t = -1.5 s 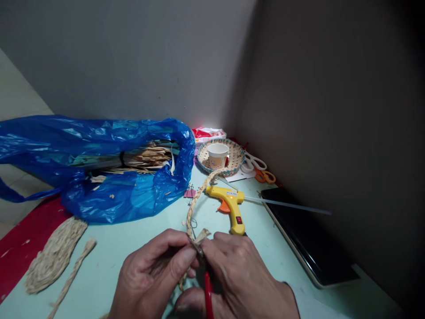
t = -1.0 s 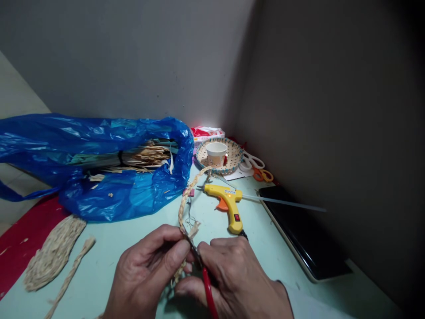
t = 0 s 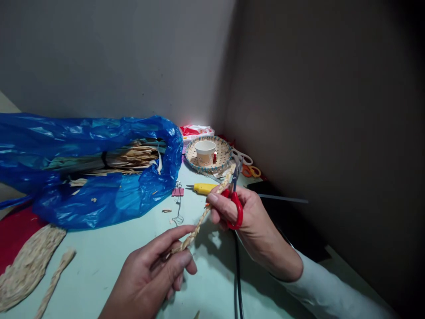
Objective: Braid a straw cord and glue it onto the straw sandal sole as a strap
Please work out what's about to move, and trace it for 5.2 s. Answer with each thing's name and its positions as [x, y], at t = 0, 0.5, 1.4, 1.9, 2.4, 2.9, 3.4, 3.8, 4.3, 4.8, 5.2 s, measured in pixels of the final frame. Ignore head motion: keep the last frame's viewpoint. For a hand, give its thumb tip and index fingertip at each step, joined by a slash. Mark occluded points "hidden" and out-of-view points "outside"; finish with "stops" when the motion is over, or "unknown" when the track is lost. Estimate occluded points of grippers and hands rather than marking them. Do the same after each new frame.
red-handled scissors: [234, 195] [237, 192] [202, 235] [200, 237] [199, 241] [213, 218] [225, 207] [225, 206] [224, 207] [201, 226] [201, 225]
braided straw cord: [198, 229] [201, 228] [179, 217] [183, 219] [180, 221] [187, 224] [193, 224] [192, 226] [186, 217] stops
left hand: [196, 240]/[194, 232] [190, 241]/[193, 248] [182, 225]/[176, 239] [184, 233]/[181, 240] [179, 235]/[178, 234] [184, 239]/[185, 238] [183, 237]/[186, 246] [178, 242]/[184, 239] [172, 235]/[179, 224] [164, 235]/[177, 219] [168, 241]/[182, 223]
right hand: [204, 194]/[211, 210] [210, 191]/[215, 206] [201, 239]/[210, 237] [201, 235]/[207, 237] [185, 241]/[204, 248] [180, 230]/[188, 229] [197, 212]/[198, 218] [195, 210]/[199, 219] [194, 212]/[203, 215] [209, 219]/[206, 223] [209, 216]/[208, 221]

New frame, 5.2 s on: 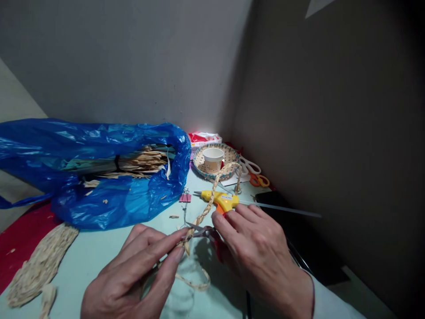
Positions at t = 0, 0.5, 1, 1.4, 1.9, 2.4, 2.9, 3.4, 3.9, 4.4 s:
red-handled scissors: [210, 234] [210, 233] [210, 234] [216, 227] [210, 231] [207, 241] [205, 241] [215, 235] [217, 272] [217, 280]
braided straw cord: [197, 222] [201, 220] [198, 222] [195, 224] [195, 220] [183, 221] [188, 224] [192, 227] [188, 222] [191, 227]
left hand: [179, 248]/[195, 231] [179, 255]/[195, 241] [178, 254]/[195, 237] [178, 244]/[187, 232] [178, 246]/[190, 235] [182, 234]/[178, 228] unknown
right hand: [219, 226]/[217, 230] [219, 223]/[215, 225] [221, 222]/[218, 232] [212, 222]/[220, 230] [221, 224]/[218, 230] [208, 234]/[211, 230] [214, 226]/[210, 223] [203, 236]/[217, 249] outside outside

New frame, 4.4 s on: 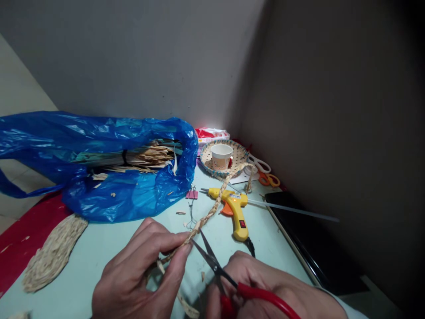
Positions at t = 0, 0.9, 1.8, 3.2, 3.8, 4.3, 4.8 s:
red-handled scissors: [229, 284] [225, 295] [226, 282] [232, 240] [218, 243] [216, 238] [213, 236]
left hand: [184, 244]/[195, 244] [180, 244]/[193, 244] [182, 248]/[196, 245] [194, 230]/[195, 232] [198, 244]/[202, 243] [197, 245]/[201, 242] [195, 244]/[199, 246]
right hand: outside outside [234, 313]/outside [212, 238]/[225, 244] [223, 236]/[226, 238] [224, 227]/[224, 231] [223, 229]/[229, 243]

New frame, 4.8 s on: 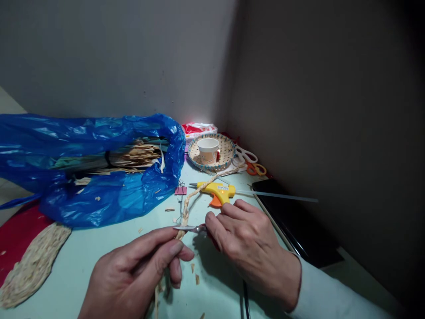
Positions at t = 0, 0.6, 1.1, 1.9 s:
red-handled scissors: [201, 229] [203, 236] [201, 242] [215, 227]
braided straw cord: [185, 220] [184, 219] [189, 219] [196, 224]
left hand: [178, 238]/[184, 239] [180, 237]/[190, 241] [180, 242]/[191, 239] [197, 241]/[200, 248]
right hand: [209, 220]/[216, 233] [212, 226]/[216, 237] [193, 241]/[213, 241] [182, 243]/[191, 240]

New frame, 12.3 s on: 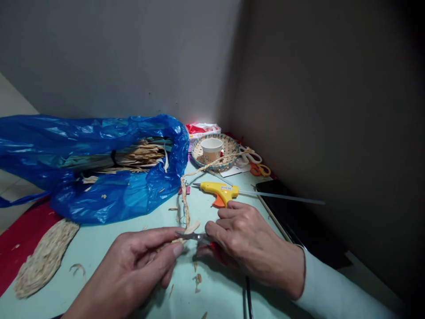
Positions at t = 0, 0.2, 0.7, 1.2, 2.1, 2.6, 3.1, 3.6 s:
red-handled scissors: [206, 239] [209, 250] [210, 243] [210, 246] [208, 243] [210, 248] [209, 249] [208, 245]
left hand: [187, 241]/[190, 246] [190, 243]/[192, 251] [189, 241]/[197, 239] [189, 241]/[190, 246] [195, 245]/[192, 266] [193, 249]/[196, 253] [192, 249]/[197, 248] [192, 245]/[194, 245]
right hand: [194, 250]/[216, 243] [191, 268]/[216, 247] [199, 250]/[222, 241] [196, 259]/[223, 245] [197, 252]/[221, 247] [195, 267]/[222, 251] [193, 276]/[221, 252] [197, 258]/[223, 249]

